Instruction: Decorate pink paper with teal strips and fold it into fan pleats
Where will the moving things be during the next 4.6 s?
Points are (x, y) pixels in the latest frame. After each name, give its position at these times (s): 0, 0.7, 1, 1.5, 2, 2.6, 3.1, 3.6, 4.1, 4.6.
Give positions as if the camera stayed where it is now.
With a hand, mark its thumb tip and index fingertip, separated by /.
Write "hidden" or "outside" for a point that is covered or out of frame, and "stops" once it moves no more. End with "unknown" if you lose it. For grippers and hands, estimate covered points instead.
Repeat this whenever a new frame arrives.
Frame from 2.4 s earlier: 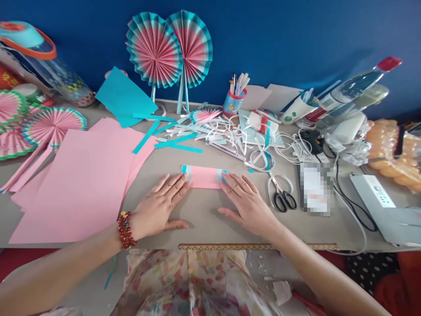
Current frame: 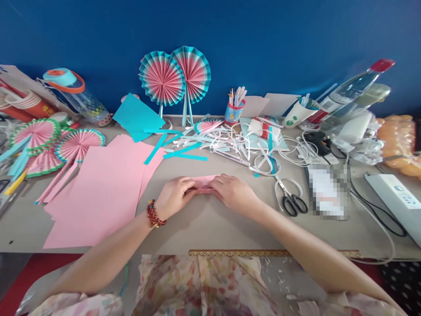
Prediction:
left hand: (198, 189)/(199, 191) (195, 185)/(192, 186) (196, 185)/(192, 186) (195, 186)/(192, 186) (196, 186)/(191, 187) (194, 186)/(192, 187) (194, 186)/(192, 187) (193, 186)/(192, 186) (193, 187)/(197, 188) (193, 186)/(196, 187)
right hand: (211, 189)/(211, 189) (205, 183)/(209, 185) (206, 182)/(211, 185) (205, 185)/(209, 186) (205, 185)/(208, 185) (206, 186)/(208, 186) (206, 186)/(209, 186) (206, 186)/(209, 186) (212, 184)/(217, 186) (216, 184)/(220, 187)

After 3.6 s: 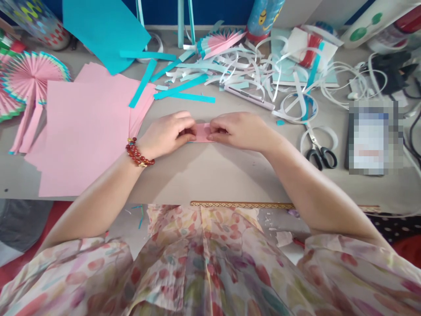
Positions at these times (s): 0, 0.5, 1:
pleated pink paper with teal trim: (203, 133) (211, 132) (213, 132)
right hand: (212, 135)/(215, 136) (220, 133)/(226, 136) (226, 133)/(229, 137)

